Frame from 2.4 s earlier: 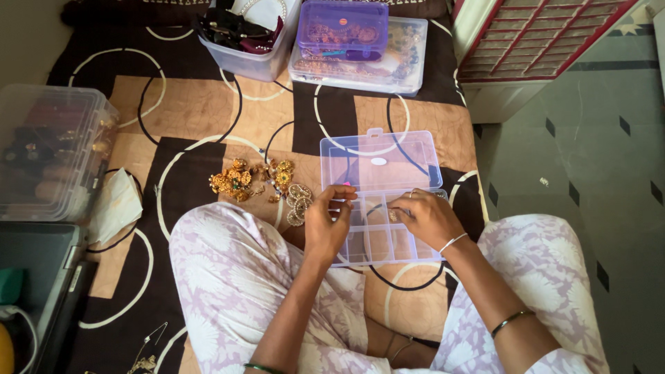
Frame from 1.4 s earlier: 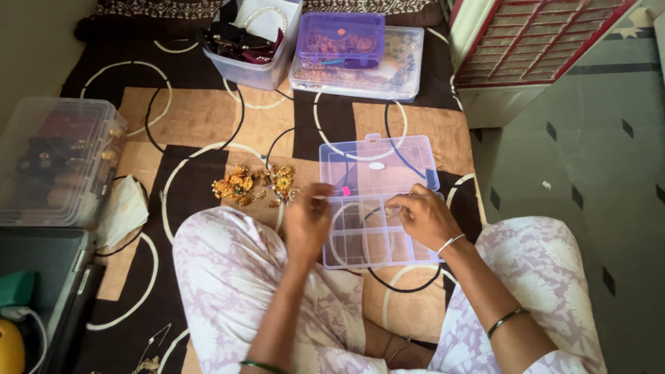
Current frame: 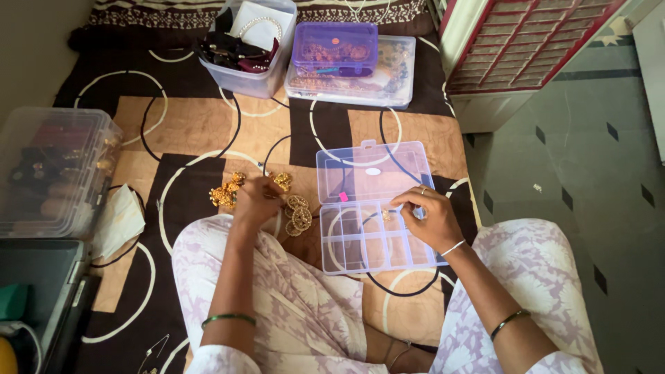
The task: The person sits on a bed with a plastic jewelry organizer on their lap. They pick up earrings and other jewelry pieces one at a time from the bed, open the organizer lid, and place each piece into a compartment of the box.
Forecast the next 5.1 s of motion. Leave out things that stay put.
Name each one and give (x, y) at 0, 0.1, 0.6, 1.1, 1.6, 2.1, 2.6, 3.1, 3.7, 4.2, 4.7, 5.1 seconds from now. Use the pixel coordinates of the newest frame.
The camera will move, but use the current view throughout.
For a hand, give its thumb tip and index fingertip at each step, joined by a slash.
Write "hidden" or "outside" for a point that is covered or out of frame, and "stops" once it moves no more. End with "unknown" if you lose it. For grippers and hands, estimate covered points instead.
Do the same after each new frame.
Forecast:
small gold earring: hidden (293, 200) (351, 198) (372, 222) (371, 222) (378, 214) (388, 216) (391, 222) (389, 216) stops
left hand: (283, 200)/(281, 192) (293, 202)/(292, 193) (347, 203)/(351, 206) (368, 225)/(373, 226) (366, 221)/(364, 216) (368, 224)/(373, 208) (345, 211)/(348, 195) (339, 213)/(348, 196) (341, 213)/(349, 197) (340, 213)/(348, 198) (338, 208)/(344, 197) (274, 186)/(277, 176)
right hand: (405, 205)/(395, 203) (403, 205)/(395, 205) (397, 208)/(388, 194) (381, 220)/(373, 212) (376, 226)/(375, 217) (384, 214)/(379, 205) (395, 215)/(388, 207) (398, 223)/(391, 216) (394, 213)/(393, 208) (394, 210)/(395, 205) (403, 206)/(393, 199) (403, 209)/(392, 204)

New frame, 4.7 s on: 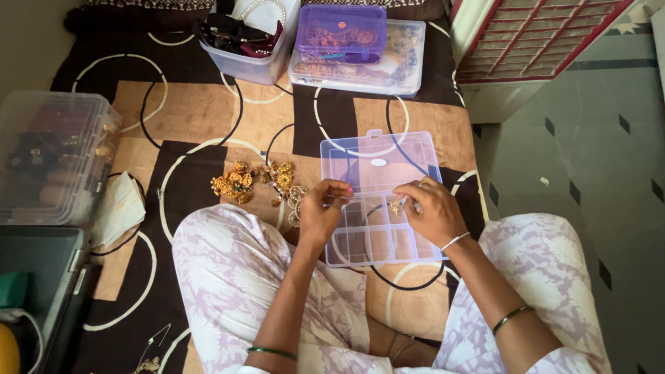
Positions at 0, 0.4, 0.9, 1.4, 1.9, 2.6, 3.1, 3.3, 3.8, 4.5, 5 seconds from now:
gold pearl-drop earring: hidden hidden hidden hidden hidden hidden hidden hidden (275, 186) (372, 206) (380, 207)
left hand: (341, 199)/(347, 189) (275, 176)/(279, 165) (267, 190)/(263, 179) (275, 193)/(266, 185) (264, 165)/(265, 164) (247, 161)/(247, 162) (266, 180)/(266, 179) (273, 182)/(262, 177) (276, 170)/(272, 169) (362, 207)/(368, 195) (360, 210)/(366, 194)
right hand: (408, 199)/(397, 192) (408, 202)/(397, 196) (408, 202)/(396, 197) (407, 203)/(397, 198) (407, 201)/(397, 197) (408, 201)/(397, 196) (407, 200)/(397, 196) (408, 201)/(396, 196) (408, 199)/(397, 193) (383, 210)/(378, 201) (382, 209)/(379, 199)

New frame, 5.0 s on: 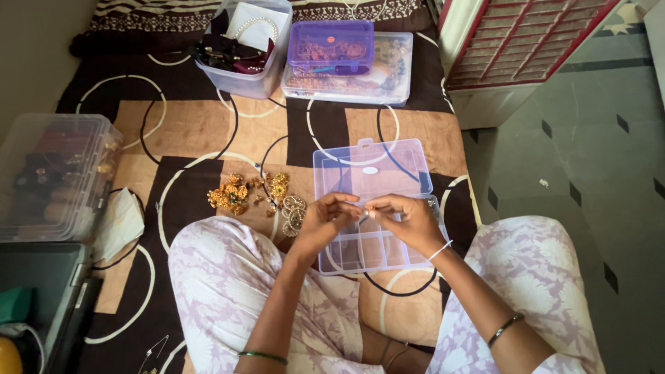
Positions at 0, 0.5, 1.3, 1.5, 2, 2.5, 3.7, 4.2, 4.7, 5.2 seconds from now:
gold pearl-drop earring: (370, 213) (381, 199) (390, 194) (391, 195) (384, 194) (387, 197) (387, 207) (387, 210) stops
gold pearl-drop earring: hidden hidden (272, 190) (296, 193) (362, 201) (364, 202) (382, 214) stops
left hand: (352, 217)/(357, 201) (263, 197)/(267, 188) (278, 181)/(279, 179) (315, 192)/(317, 186) (349, 194)/(362, 195) (355, 203)/(366, 197) (380, 217)/(384, 210) (379, 217)/(380, 210) (371, 211)/(373, 203) (298, 197)/(294, 182)
right hand: (372, 215)/(369, 206) (383, 202)/(376, 194) (394, 196)/(390, 179) (393, 197)/(390, 178) (405, 187)/(391, 177) (390, 199)/(389, 180) (393, 212)/(386, 200) (391, 211)/(385, 198) (398, 209)/(387, 193) (396, 212)/(380, 197)

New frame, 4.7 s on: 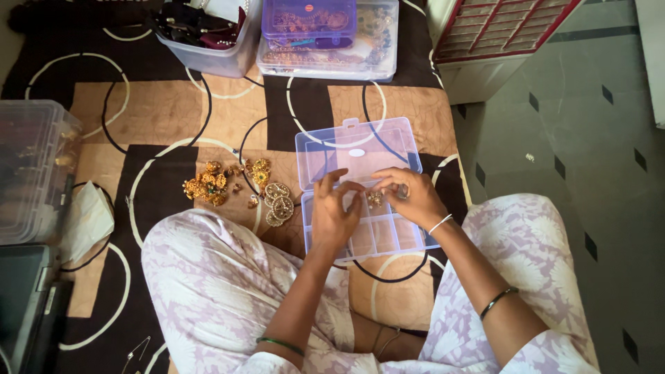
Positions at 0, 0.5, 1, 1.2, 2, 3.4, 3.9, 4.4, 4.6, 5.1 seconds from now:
large round filigree earring: (279, 212) (279, 212) (279, 212) (279, 212) (219, 168) (238, 170) (233, 202) hidden hidden hidden
left hand: (359, 196)/(361, 188) (280, 184)/(276, 168) (237, 182)/(238, 171) (276, 196)/(260, 194) (218, 161)/(218, 164) (244, 162)/(236, 161) (220, 163)/(223, 167) (238, 175)/(238, 169) (229, 170)/(228, 154) (260, 176)/(254, 169)
right hand: (386, 192)/(375, 176) (385, 196)/(368, 181) (386, 196)/(367, 181) (393, 194)/(368, 176) (393, 193)/(372, 168) (412, 172)/(403, 151) stops

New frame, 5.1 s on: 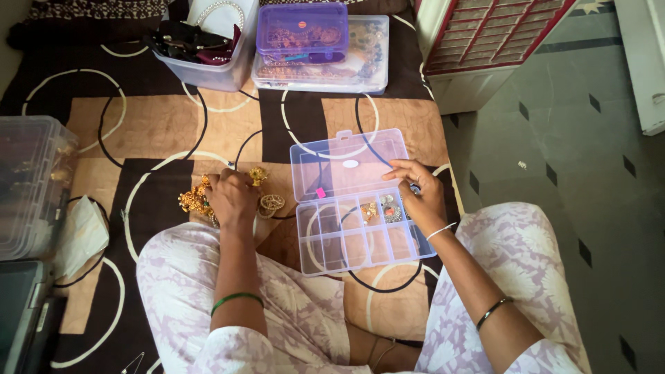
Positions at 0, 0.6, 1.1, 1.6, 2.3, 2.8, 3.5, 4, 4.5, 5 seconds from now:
small gold stud earring: hidden hidden (347, 217) (348, 218) (357, 209) (355, 212) (349, 217) (353, 219) stops
left hand: (256, 190)/(249, 183) (261, 173)/(276, 185) (339, 209)/(348, 224) (342, 206)/(344, 231) (307, 207)/(307, 216) (261, 175)/(257, 162) (260, 182)/(269, 180) (259, 188)/(265, 179) (254, 170)/(259, 165) (253, 172)/(263, 171)
right hand: (403, 182)/(393, 164) (398, 184)/(386, 168) (353, 224)/(346, 209) (351, 227)/(343, 212) (360, 216)/(358, 207) (356, 217)/(352, 211) (354, 223)/(351, 218) (359, 223)/(351, 218) (370, 206)/(358, 203) (371, 206)/(358, 203)

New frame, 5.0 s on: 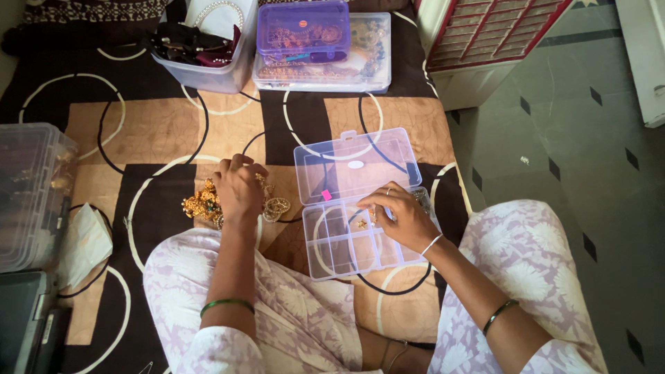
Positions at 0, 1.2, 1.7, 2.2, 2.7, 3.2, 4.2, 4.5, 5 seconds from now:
left hand: (252, 176)/(263, 174) (268, 189)/(265, 185) (260, 178)/(268, 172) (354, 215)/(352, 205) (340, 212)/(340, 208) (329, 215)/(334, 213) (326, 209)/(331, 209) stops
right hand: (375, 208)/(362, 205) (375, 209)/(361, 207) (375, 210)/(362, 207) (363, 223)/(359, 201) (364, 220)/(360, 212) (364, 227)/(358, 224) (379, 226)/(358, 198) (380, 227)/(354, 202) (381, 224)/(355, 203)

